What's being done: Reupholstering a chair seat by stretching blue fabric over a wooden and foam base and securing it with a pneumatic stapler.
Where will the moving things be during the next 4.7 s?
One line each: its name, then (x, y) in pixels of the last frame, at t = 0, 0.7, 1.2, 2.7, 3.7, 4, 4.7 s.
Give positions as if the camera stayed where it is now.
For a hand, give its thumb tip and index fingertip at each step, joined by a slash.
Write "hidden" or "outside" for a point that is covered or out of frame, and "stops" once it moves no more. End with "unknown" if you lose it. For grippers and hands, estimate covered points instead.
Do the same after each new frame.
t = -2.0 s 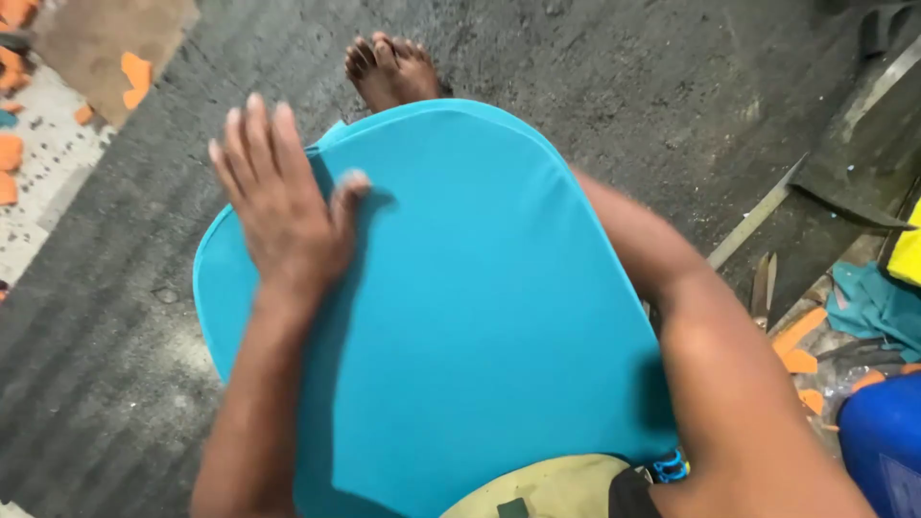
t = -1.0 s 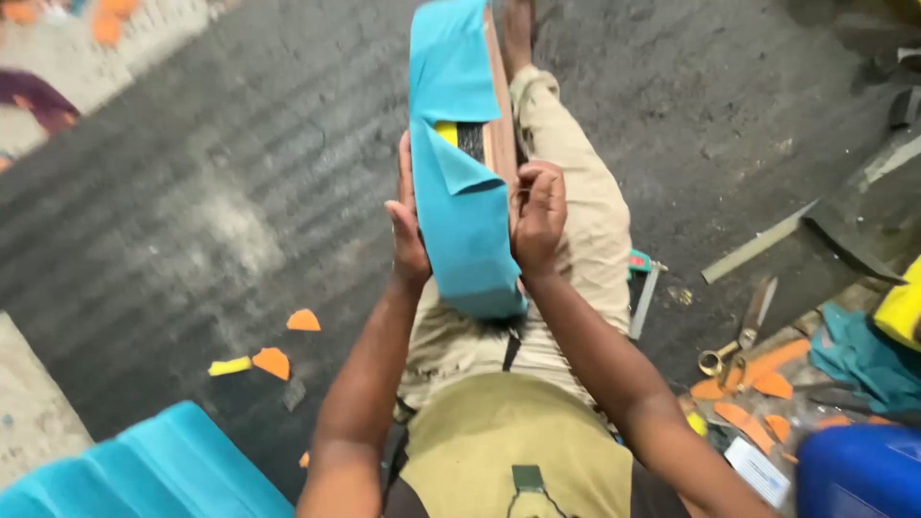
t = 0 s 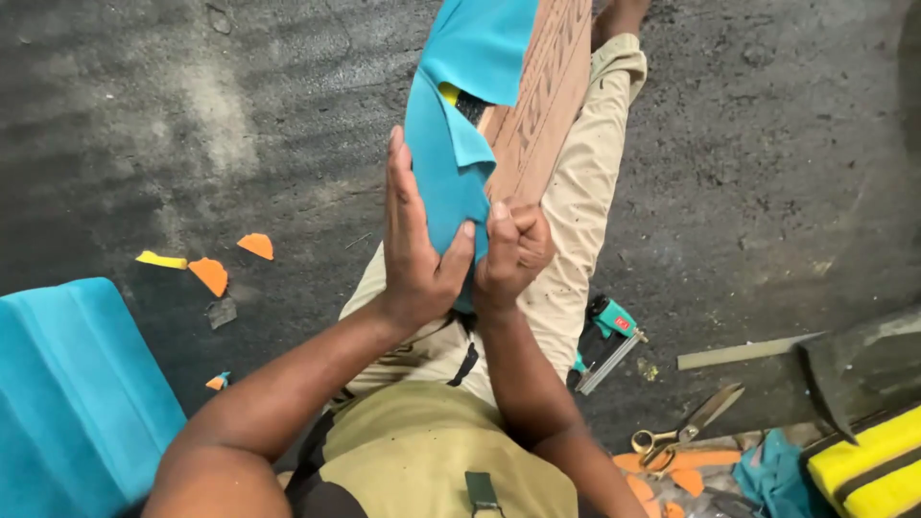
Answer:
blue fabric-covered chair seat: (486, 137) (504, 159) (502, 141) (610, 182) (542, 174) (505, 164) (502, 129)
teal pneumatic stapler: (607, 337) (640, 311) (549, 256) (647, 334) (647, 334) (647, 334) (629, 302)
left hand: (467, 222)/(399, 148) (489, 195)/(418, 145) (492, 193)/(419, 134) (581, 327)/(573, 183) (522, 14)/outside (537, 46)/outside (520, 34)/outside
right hand: (502, 206)/(506, 236) (606, 321)/(651, 318) (555, 277)/(562, 249) (781, 209)/(706, 202) (613, 42)/(610, 95) (594, 55)/(584, 93) (612, 311)/(645, 296)

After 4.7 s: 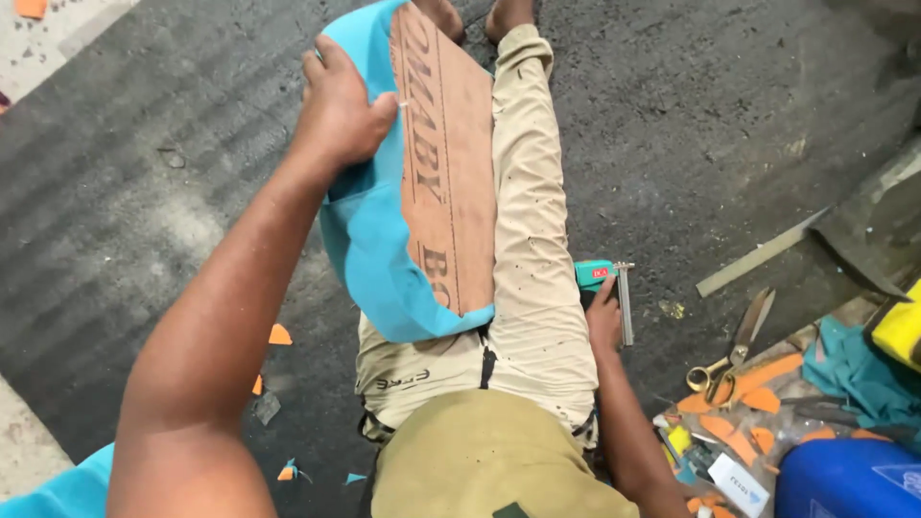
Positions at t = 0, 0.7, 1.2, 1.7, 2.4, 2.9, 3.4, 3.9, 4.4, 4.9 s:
blue fabric-covered chair seat: (410, 180) (418, 183) (417, 177) (487, 161) (408, 192) (388, 170) (390, 179) (388, 182) (397, 178) (403, 174)
teal pneumatic stapler: (602, 285) (465, 75) (476, 84) (593, 240) (558, 281) (558, 281) (588, 259) (539, 184) (445, 164) (456, 197)
left hand: (393, 93)/(313, 26) (392, 112)/(317, 32) (403, 114)/(324, 31) (468, 111)/(433, 56) (341, 175)/(333, 116) (387, 172)/(294, 109) (383, 172)/(298, 103) (387, 189)/(297, 110) (394, 195)/(301, 103) (410, 209)/(306, 104)
right hand: (591, 296)/(617, 273) (471, 133)/(462, 92) (487, 140)/(482, 106) (584, 233)/(619, 210) (462, 186)/(471, 216) (411, 188)/(427, 210) (578, 265)/(588, 276) (524, 216)/(536, 191) (448, 209)/(438, 169) (461, 243)/(451, 211)

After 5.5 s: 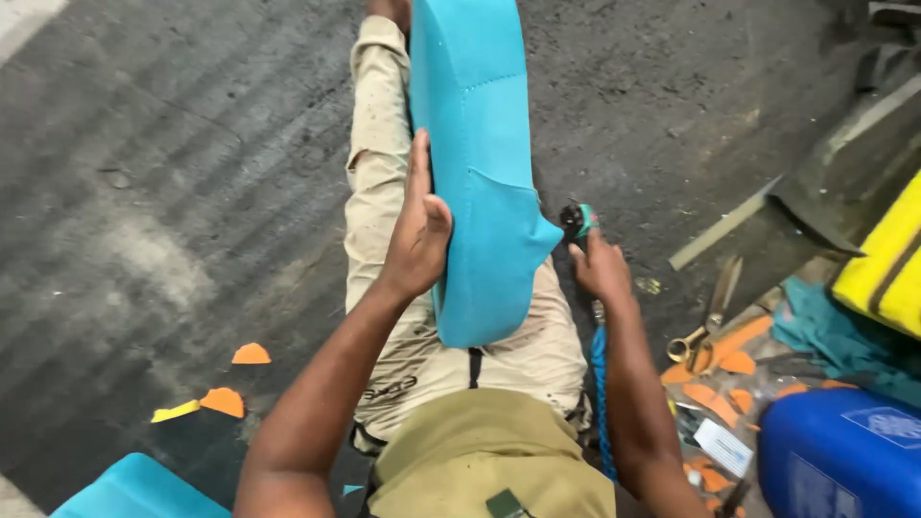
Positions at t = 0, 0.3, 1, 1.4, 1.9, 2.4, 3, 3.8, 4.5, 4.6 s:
blue fabric-covered chair seat: (478, 165) (483, 172) (404, 162) (389, 166) (388, 163) (390, 161) (385, 159) (364, 171) (389, 162) (386, 164)
teal pneumatic stapler: (578, 227) (576, 231) (567, 246) (567, 246) (578, 230) (425, 131) (514, 123) (531, 239) (591, 230) (594, 233)
left hand: (442, 194)/(419, 136) (432, 239)/(418, 142) (412, 209)/(331, 154) (358, 157)/(281, 127) (361, 146)/(276, 110) (364, 156)/(276, 114) (366, 163)/(268, 120) (315, 241)/(285, 168) (387, 202)/(306, 158) (389, 204)/(309, 160)
right hand: (577, 246)/(603, 218) (546, 207)/(521, 212) (454, 156)/(443, 182) (413, 151)/(420, 166) (556, 245)/(591, 227) (443, 173)/(436, 141) (502, 160)/(509, 128) (396, 203)/(410, 221) (591, 250)/(616, 240) (592, 237)/(599, 248)

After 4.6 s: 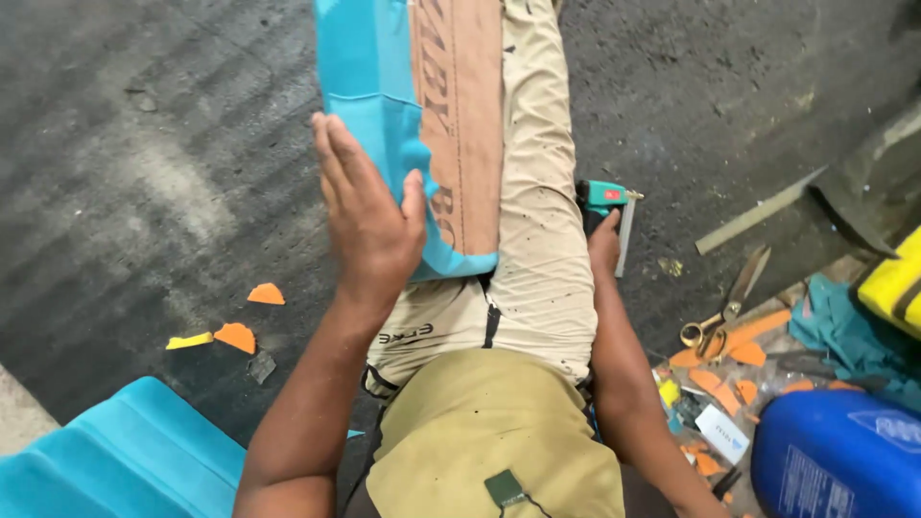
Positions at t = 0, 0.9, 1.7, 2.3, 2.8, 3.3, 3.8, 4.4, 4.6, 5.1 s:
blue fabric-covered chair seat: (413, 127) (393, 132) (608, 129) (565, 122) (513, 176) (467, 140) (488, 198) (483, 180) (472, 184) (475, 186)
teal pneumatic stapler: (607, 207) (515, 173) (586, 247) (623, 286) hidden hidden hidden hidden hidden hidden
left hand: (411, 173)/(323, 115) (407, 192)/(310, 137) (649, 296)/(666, 220) (458, 138)/(444, 119) (391, 300)/(390, 297) (267, 146)/(291, 158) (319, 293)/(326, 299) (325, 253)/(330, 257) (320, 265)/(320, 267) (315, 245)/(321, 250)
right hand: (606, 212)/(610, 223) (519, 215)/(514, 175) (742, 243)/(755, 197) (726, 189)/(699, 160) (644, 90)/(657, 50) (607, 212)/(625, 168) (635, 269)/(640, 210) (442, 248)/(439, 201) stops

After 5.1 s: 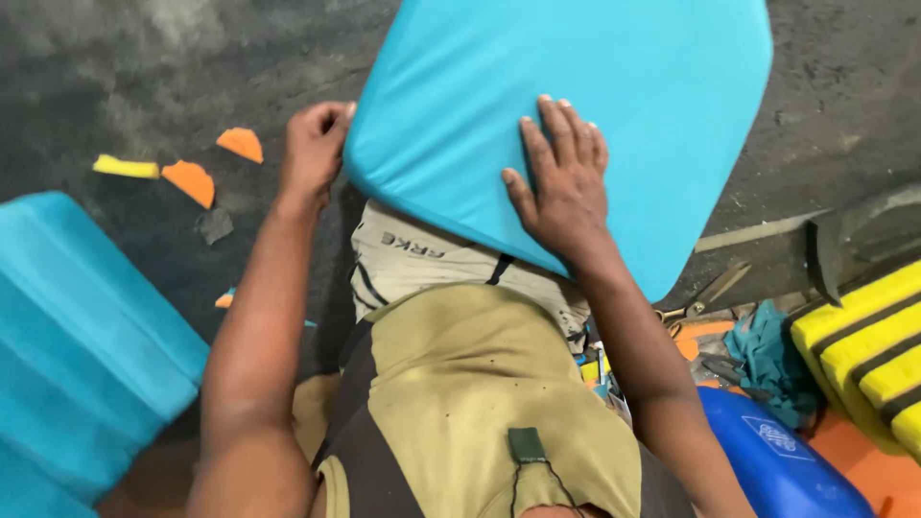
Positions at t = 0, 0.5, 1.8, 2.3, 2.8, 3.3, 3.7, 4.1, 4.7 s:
blue fabric-covered chair seat: (568, 115) (567, 111) (557, 135) (579, 137) (567, 141) (593, 132) (577, 112) (577, 90) (565, 82)
left hand: (352, 110)/(354, 118) (331, 96)/(348, 127) (388, 137)/(398, 130) (337, 50)/(359, 82) (354, 67)/(366, 109) (335, 68)/(354, 115) (375, 174)/(384, 176) (385, 96)/(391, 99) (330, 79)/(372, 97)
right hand: (509, 171)/(528, 118) (501, 169)/(518, 117) (750, 262)/(747, 243) (665, 294)/(680, 256) unknown

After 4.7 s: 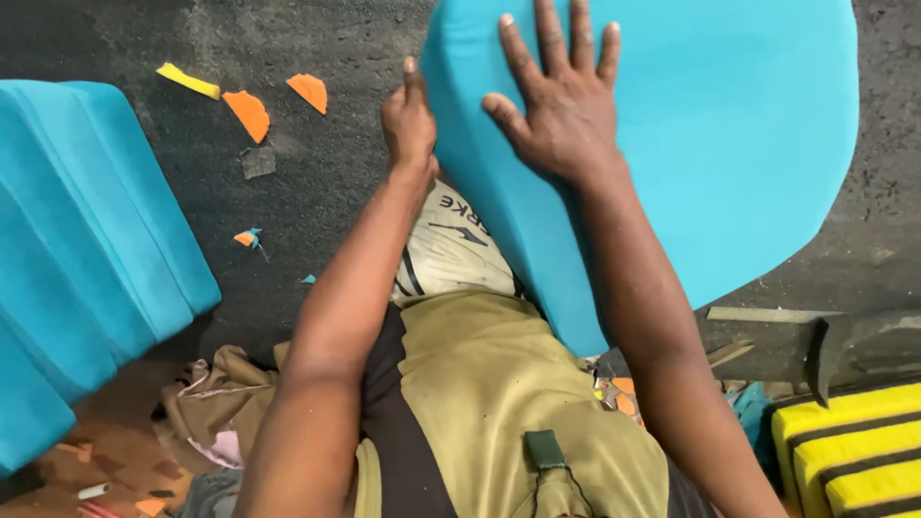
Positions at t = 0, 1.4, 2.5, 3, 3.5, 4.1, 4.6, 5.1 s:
blue fabric-covered chair seat: (645, 137) (668, 157) (670, 195) (684, 232) (682, 257) (714, 279) (680, 295) (651, 244)
left hand: (415, 66)/(446, 94) outside (513, 144)/(491, 87) (624, 51)/outside (614, 32)/(629, 8) (701, 96)/outside (724, 118)/(716, 69) (704, 8)/(675, 36)
right hand: (484, 97)/(510, 20) (695, 330)/(703, 299) (739, 311)/(788, 283) (739, 352)/(826, 322) (810, 190)/outside (754, 2)/outside (871, 32)/outside outside

